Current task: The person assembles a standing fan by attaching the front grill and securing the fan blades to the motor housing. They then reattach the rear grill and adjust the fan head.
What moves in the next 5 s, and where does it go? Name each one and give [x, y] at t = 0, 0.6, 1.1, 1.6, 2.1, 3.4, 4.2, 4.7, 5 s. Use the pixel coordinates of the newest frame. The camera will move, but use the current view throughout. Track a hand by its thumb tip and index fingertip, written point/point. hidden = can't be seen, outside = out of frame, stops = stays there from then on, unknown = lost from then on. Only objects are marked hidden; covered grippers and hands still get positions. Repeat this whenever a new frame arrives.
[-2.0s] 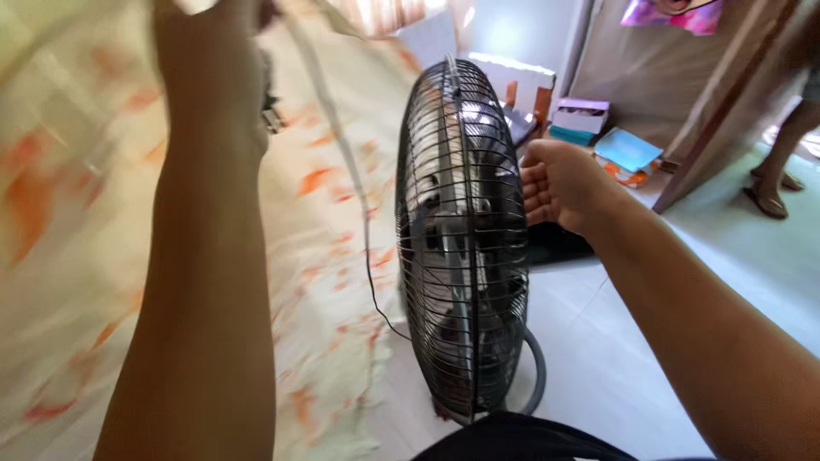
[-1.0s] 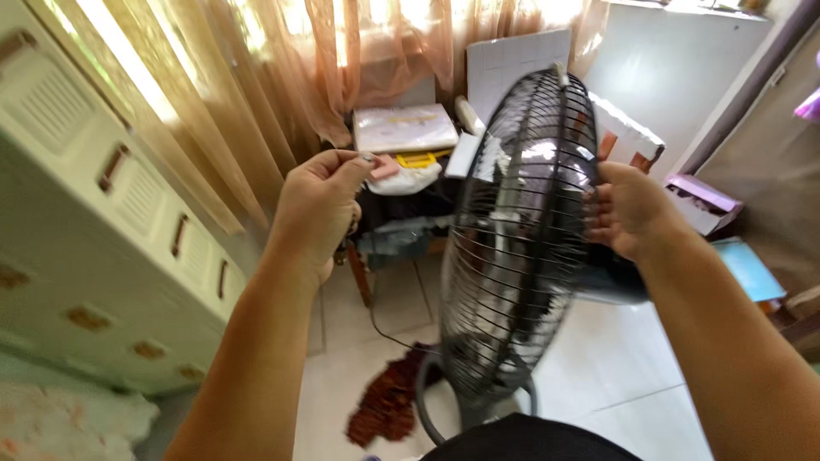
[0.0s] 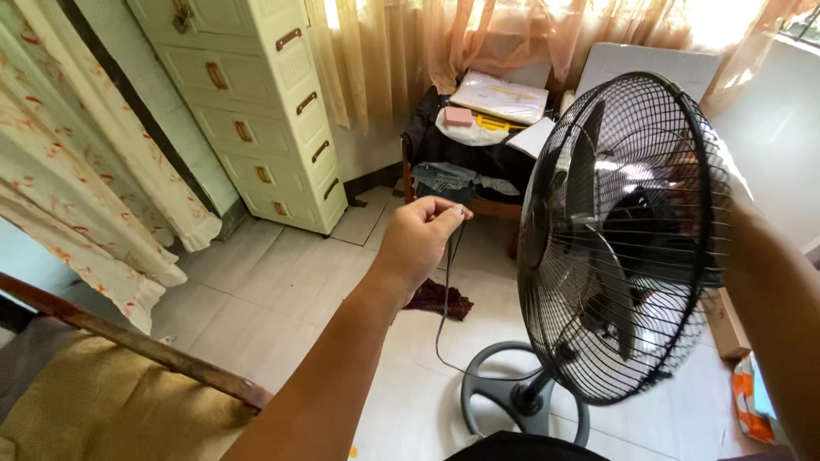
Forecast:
black standing fan: [621, 262] [653, 297] [672, 303] [685, 265] [683, 264] [684, 264] [690, 251] [693, 258] [699, 256]
front wire fan grill: [589, 241] [620, 292] [650, 306] [673, 272] [665, 287] [691, 273] [689, 265] [693, 271] [701, 264]
black power cord with plug: [446, 301] [491, 402] [575, 417] [601, 404] [584, 424] outside stops
gray three-blade fan propeller: [583, 230] [603, 284] [642, 305] [667, 274] [663, 284] [692, 278] [692, 273] [694, 278] [701, 269]
left hand: [458, 210]/[466, 217] [583, 319]/[577, 317] [695, 364]/[678, 363] [733, 313]/[711, 310] [687, 383]/[668, 373] [709, 169]/[655, 145] [705, 162]/[663, 145] [724, 166]/[675, 151] [699, 159]/[649, 151]
right hand: [687, 166]/[668, 182] [668, 187]/[655, 207] [659, 180]/[649, 200] [625, 166]/[619, 186] [716, 138]/[676, 162] [778, 152]/[719, 169] [783, 208]/[764, 242] [796, 225]/[776, 244] [799, 253]/[768, 260]

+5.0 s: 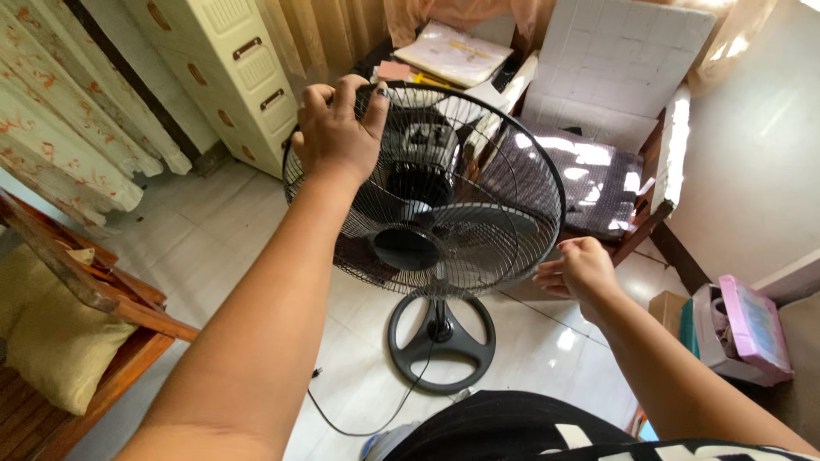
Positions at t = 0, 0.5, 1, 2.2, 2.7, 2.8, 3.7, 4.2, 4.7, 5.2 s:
black standing fan: [428, 205] [424, 207] [418, 200] [433, 212] [428, 210] [429, 210] [414, 209] [411, 207] [410, 207] [464, 175]
front wire fan grill: [416, 209] [414, 213] [413, 203] [443, 212] [437, 209] [438, 210] [407, 212] [407, 213] [410, 210] [470, 175]
gray three-blade fan propeller: [416, 214] [412, 219] [406, 216] [421, 228] [417, 223] [419, 223] [407, 218] [403, 219] [409, 218] [466, 186]
left hand: [381, 97]/[359, 86] [378, 101]/[357, 90] [388, 107]/[365, 86] [388, 109]/[366, 83] [389, 109]/[368, 86] [390, 109]/[368, 84] [399, 99]/[363, 83] [354, 122]/[340, 86] [312, 148]/[320, 129] [307, 187]/[313, 191]
right hand: [572, 243]/[558, 248] [574, 209]/[543, 235] [551, 265]/[526, 277] [488, 308]/[480, 309] [494, 303]/[473, 300] [489, 298]/[471, 298] [452, 98]/[472, 89] [440, 97]/[461, 98] [448, 92]/[466, 95] [529, 49]/[531, 63]

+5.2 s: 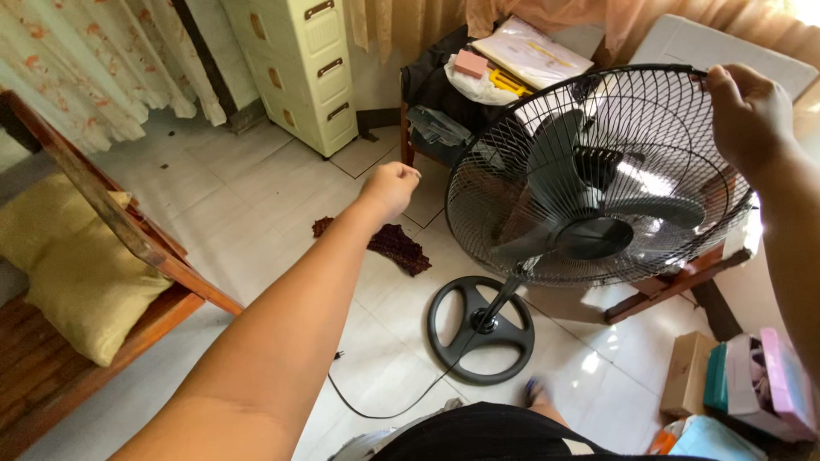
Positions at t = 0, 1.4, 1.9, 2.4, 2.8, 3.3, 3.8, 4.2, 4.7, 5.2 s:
black standing fan: [583, 192] [571, 197] [581, 196] [579, 198] [572, 199] [566, 203] [567, 205] [570, 200] [560, 200] [560, 200]
front wire fan grill: [597, 195] [593, 207] [602, 206] [581, 204] [574, 200] [567, 200] [568, 201] [578, 199] [586, 208] [615, 195]
gray three-blade fan propeller: [589, 205] [591, 214] [599, 211] [593, 211] [580, 212] [576, 216] [576, 215] [584, 212] [568, 214] [568, 214]
left hand: [415, 176]/[416, 181] [442, 168]/[438, 183] [433, 158]/[427, 180] [447, 230]/[463, 251] [459, 251]/[476, 265] [471, 259]/[471, 266] [458, 251]/[465, 261] [453, 232]/[475, 236] [467, 246]/[498, 252] [472, 239]/[512, 238]
right hand: [719, 75]/[705, 89] [706, 83]/[694, 90] [712, 84]/[703, 92] [713, 86]/[704, 101] [716, 83]/[703, 102] [717, 84]/[701, 99] [714, 86]/[707, 106] [730, 98]/[730, 87] [776, 158]/[736, 167] outside/[789, 170]

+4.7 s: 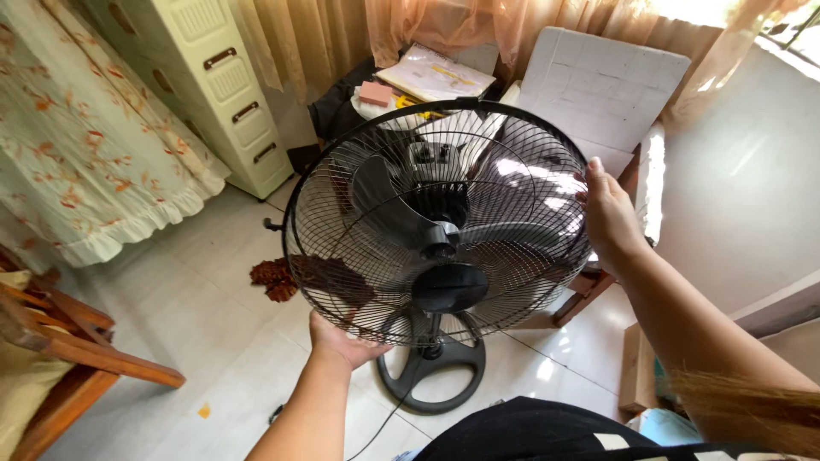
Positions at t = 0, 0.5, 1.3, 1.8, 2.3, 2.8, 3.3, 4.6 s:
front wire fan grill: [439, 233] [445, 220] [374, 249] [435, 382] [520, 455] outside [683, 368] [568, 199]
left hand: [325, 289]/[368, 288] [315, 285]/[365, 275] [183, 347]/[228, 329] [181, 396]/[254, 395] [348, 444]/outside outside [411, 403]/[422, 406] [433, 265]/[442, 274]
right hand: [597, 163]/[578, 173] [632, 133]/[601, 176] [584, 166]/[579, 223] [566, 288]/[604, 356] outside outside [758, 405]/[754, 419] [663, 86]/[647, 101]

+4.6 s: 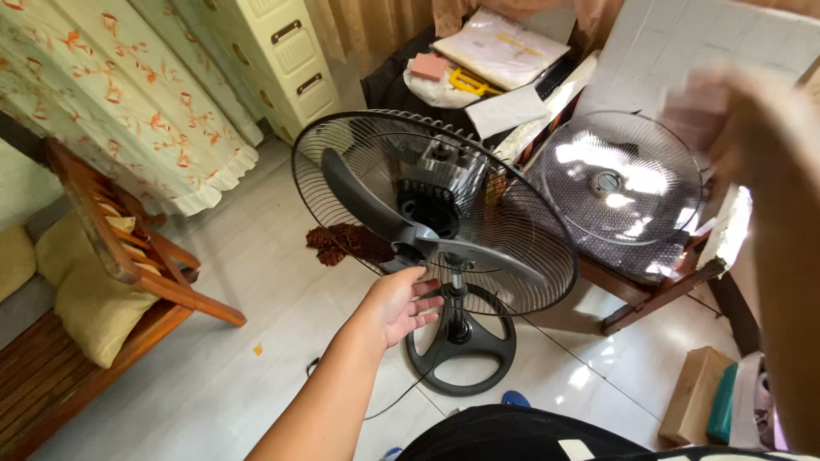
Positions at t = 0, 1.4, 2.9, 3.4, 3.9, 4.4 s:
gray three-blade fan propeller: [415, 243] [415, 243] [431, 231] [425, 237] [409, 254] [409, 247]
black blade lock cap: [409, 254] [409, 254] [428, 247] [421, 253] [413, 256] [413, 250]
left hand: [422, 267]/[433, 276] [408, 256]/[416, 261] [438, 244]/[444, 247] [424, 246]/[440, 256] [409, 246]/[433, 261] [405, 238]/[437, 255]
right hand: [713, 86]/[698, 102] [463, 127]/[477, 112] [469, 110]/[488, 119] [455, 149]/[472, 113] [477, 237]/[475, 223] [479, 234]/[472, 227]

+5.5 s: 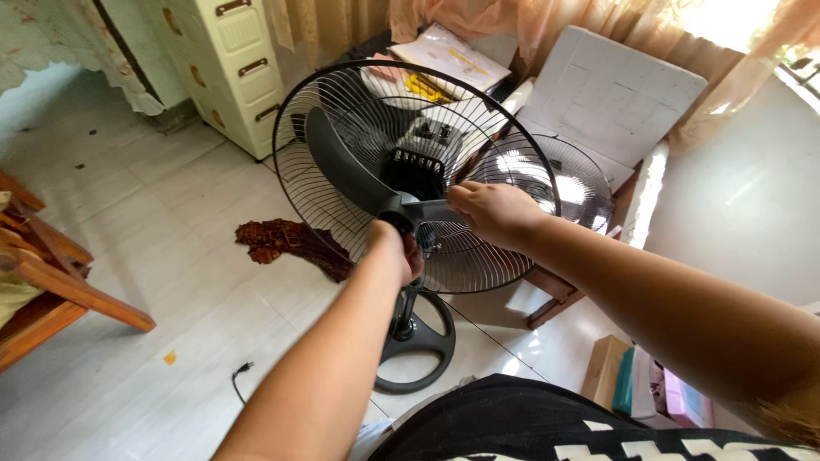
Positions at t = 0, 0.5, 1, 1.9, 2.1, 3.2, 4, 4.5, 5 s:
gray three-blade fan propeller: [402, 211] [400, 209] [401, 205] [406, 210] [406, 209] [405, 210] [402, 206] [400, 203] [378, 202]
black blade lock cap: [395, 224] [390, 218] [390, 216] [400, 224] [399, 223] [399, 222] [396, 217] [392, 213] [359, 207]
left hand: [386, 223]/[406, 233] [385, 217]/[403, 222] [395, 213]/[384, 223] [385, 215]/[411, 241] [394, 211]/[408, 238] [390, 212]/[412, 235] [391, 208]/[406, 230] [387, 202]/[397, 226] [357, 199]/[368, 223]
right hand: [457, 210]/[456, 202] [459, 212]/[452, 205] [450, 209]/[455, 208] [465, 217]/[464, 211] [465, 216]/[464, 209] [423, 74]/[451, 88] [432, 53]/[459, 77] [428, 48]/[463, 79] [407, 74]/[453, 86]

